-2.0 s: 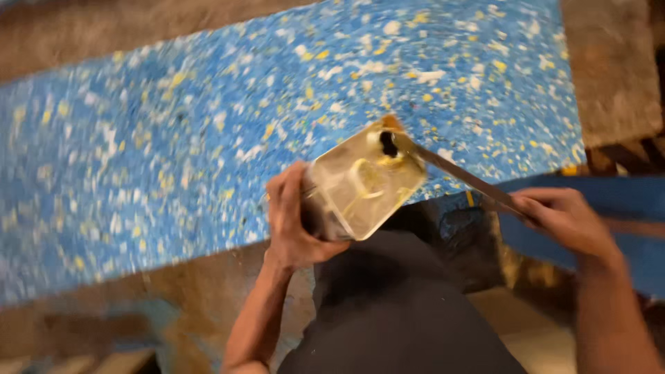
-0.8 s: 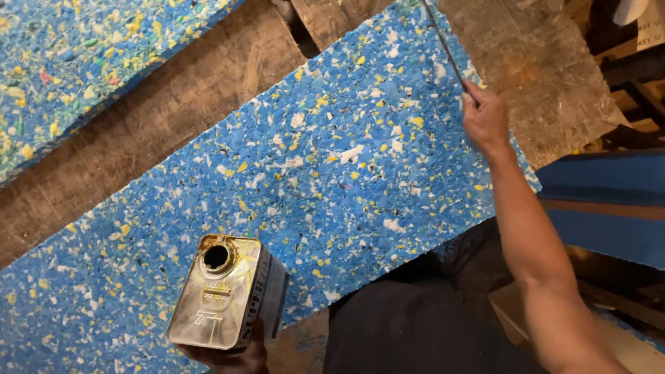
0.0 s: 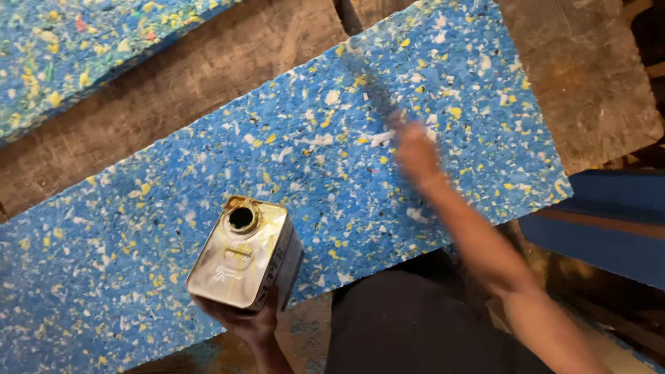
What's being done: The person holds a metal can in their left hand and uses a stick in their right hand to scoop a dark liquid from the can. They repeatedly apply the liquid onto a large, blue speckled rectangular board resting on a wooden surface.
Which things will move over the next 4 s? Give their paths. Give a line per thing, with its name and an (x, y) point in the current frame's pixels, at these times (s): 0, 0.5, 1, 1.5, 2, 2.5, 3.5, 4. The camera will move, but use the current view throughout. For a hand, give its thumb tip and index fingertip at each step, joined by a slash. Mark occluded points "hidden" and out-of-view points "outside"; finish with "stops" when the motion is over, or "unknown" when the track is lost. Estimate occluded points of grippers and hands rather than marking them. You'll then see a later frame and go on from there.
metal glue can: (246, 256) (246, 260) (211, 357) (238, 361) (302, 302) (348, 288) (360, 276) (355, 270)
long flat spreading stick: (380, 99) (312, 157) (351, 223) (412, 227) (559, 94) outside outside (560, 28)
left hand: (274, 293)/(195, 299) (280, 296)/(201, 300) outside/(172, 368) outside/(190, 372) (345, 338)/(281, 372) (373, 316)/(323, 340) (386, 306)/(344, 338) (381, 301)/(341, 334)
right hand: (408, 150)/(400, 137) (354, 192)/(335, 171) (430, 230)/(389, 214) (475, 242)/(466, 229) (582, 131)/(579, 151) (598, 9)/outside (612, 15)/(584, 4) (598, 45)/(588, 24)

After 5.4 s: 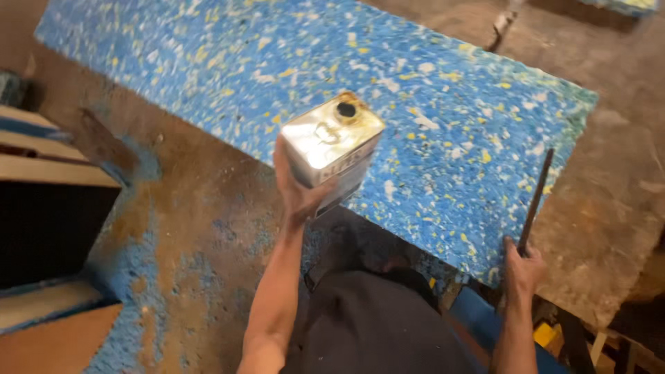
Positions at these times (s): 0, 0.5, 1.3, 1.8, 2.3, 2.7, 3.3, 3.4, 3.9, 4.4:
metal glue can: (332, 151) (330, 200) (340, 273) (368, 200) (397, 192) (409, 194) (402, 213) (402, 221) (401, 223) (393, 218)
long flat spreading stick: (535, 206) (524, 232) (484, 280) (590, 217) (595, 237) (540, 279) (543, 267) (526, 291) (535, 281) (548, 253)
left hand: (343, 184)/(280, 141) (310, 248)/(273, 194) (319, 314)/(298, 239) (373, 234)/(321, 218) (412, 222)/(355, 200) (408, 228)/(369, 214) (406, 236)/(359, 223) (404, 241)/(354, 227) stops
right hand: (507, 233)/(516, 242) (533, 288)/(548, 274) (532, 320)/(522, 310) (614, 259)/(604, 250) (614, 255)/(602, 247) (580, 297)/(566, 287) (584, 295)/(577, 278) (573, 318)/(563, 303) (581, 308)/(572, 294) (580, 287)/(576, 299)

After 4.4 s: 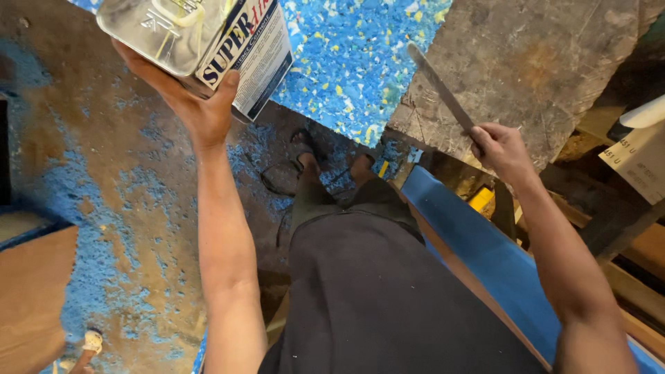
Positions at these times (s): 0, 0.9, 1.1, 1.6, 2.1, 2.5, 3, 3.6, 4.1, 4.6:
metal glue can: (203, 42) (194, 6) (151, 13) outside outside outside outside outside outside outside
long flat spreading stick: (449, 100) (427, 141) (425, 113) (195, 37) (177, 53) (222, 85) (345, 180) hidden hidden hidden
left hand: (231, 84)/(125, 57) (242, 78)/(126, 22) (169, 102)/(66, 6) outside outside outside outside outside outside outside
right hand: (473, 135)/(468, 150) (440, 180)/(433, 203) (406, 165)/(401, 158) (192, 179)/(233, 64) (194, 102)/(196, 134) (203, 132)/(201, 129) (317, 210)/(335, 205) (275, 198)/(269, 195) (180, 152)/(190, 141) (104, 122)/(101, 102)

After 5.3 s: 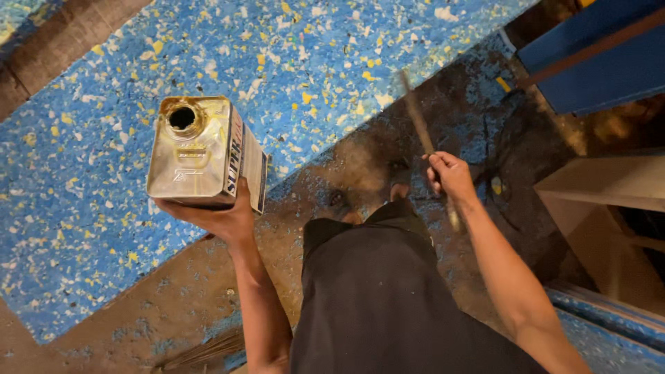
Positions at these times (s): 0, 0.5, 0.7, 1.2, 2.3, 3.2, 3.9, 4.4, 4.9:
metal glue can: (206, 156) (208, 155) (206, 149) (220, 155) (114, 171) (92, 215) (86, 196) (76, 188) (9, 190)
long flat spreading stick: (424, 135) (385, 139) (364, 141) (372, 63) outside outside outside outside (207, 129)
left hand: (247, 183)/(163, 203) (248, 175)/(157, 194) (241, 170)/(160, 189) (267, 199)/(171, 163) (162, 208)/(75, 235) (111, 239)/(47, 260) (120, 219)/(38, 249) (114, 209)/(25, 236) (62, 228)/outside
right hand: (432, 158)/(426, 158) (394, 198)/(389, 198) (407, 186)/(401, 184) (458, 48)/(466, 56) outside outside (324, 3)/outside (301, 15)/(309, 28) (251, 143)/(246, 135)

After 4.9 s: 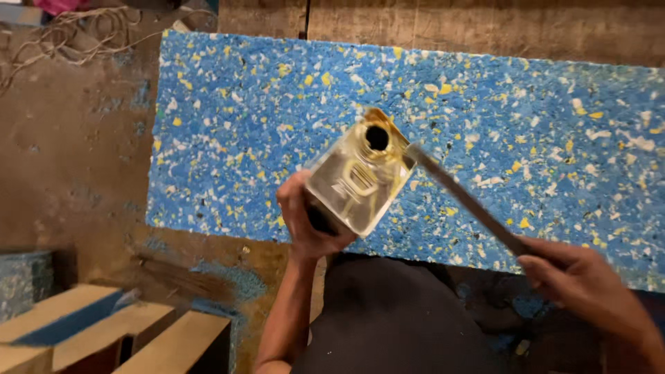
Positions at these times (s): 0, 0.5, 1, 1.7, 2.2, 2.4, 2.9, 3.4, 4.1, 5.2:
metal glue can: (355, 177) (355, 187) (379, 201) (418, 208) (440, 223) (453, 218) (433, 232) (415, 246) (445, 256) (448, 239)
long flat spreading stick: (476, 210) (473, 223) (481, 239) outside outside outside (633, 217) (507, 259) (525, 247) (574, 212)
left hand: (358, 229)/(298, 186) (360, 235)/(322, 191) (375, 254)/(346, 193) (380, 229)/(403, 207) (435, 254)/(400, 243) (451, 249)/(411, 233) (444, 266)/(381, 246) (424, 284)/(375, 248) (436, 305)/(396, 242) (406, 255)/(441, 233)
right hand: (526, 267)/(512, 247) (510, 286)/(507, 263) (506, 306)/(511, 280) outside outside outside (645, 266)/(636, 277) (546, 304)/(545, 320) (583, 328)/(576, 307) (605, 269)/(584, 263)

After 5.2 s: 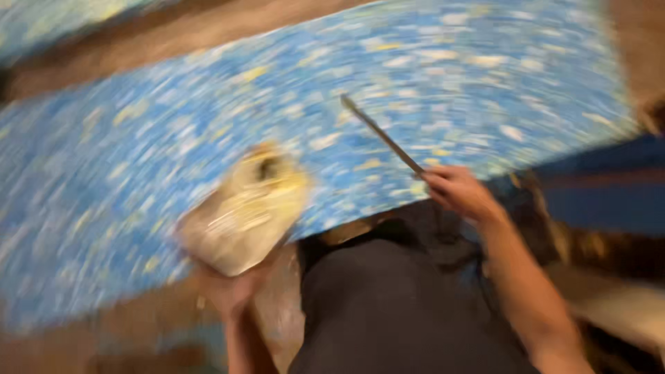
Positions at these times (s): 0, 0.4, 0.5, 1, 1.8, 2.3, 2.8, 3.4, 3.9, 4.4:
metal glue can: (245, 213) (241, 216) (247, 207) (239, 204) (256, 195) (255, 203) (261, 237) (282, 227) (281, 216) (287, 208)
long flat spreading stick: (391, 142) (564, 56) (594, 51) (561, 47) (468, 70) (434, 105) (395, 177) (414, 197) (552, 99) (575, 81)
left hand: (189, 245)/(245, 210) (246, 230)/(204, 244) (249, 228)/(196, 238) (241, 219)/(200, 236) (260, 218)/(200, 231) (274, 220)/(199, 238) (294, 267)/(221, 229) (291, 275)/(229, 218) (289, 241)/(223, 233) (290, 230)/(228, 239)
right hand: (431, 181)/(419, 182) (558, 102)/(558, 86) (584, 94)/(584, 75) (568, 89)/(558, 73) (488, 108)/(484, 109) (465, 149)/(458, 132) (478, 192)/(455, 169) (470, 216)/(462, 213) (534, 149)/(524, 141) (568, 133)/(562, 128)

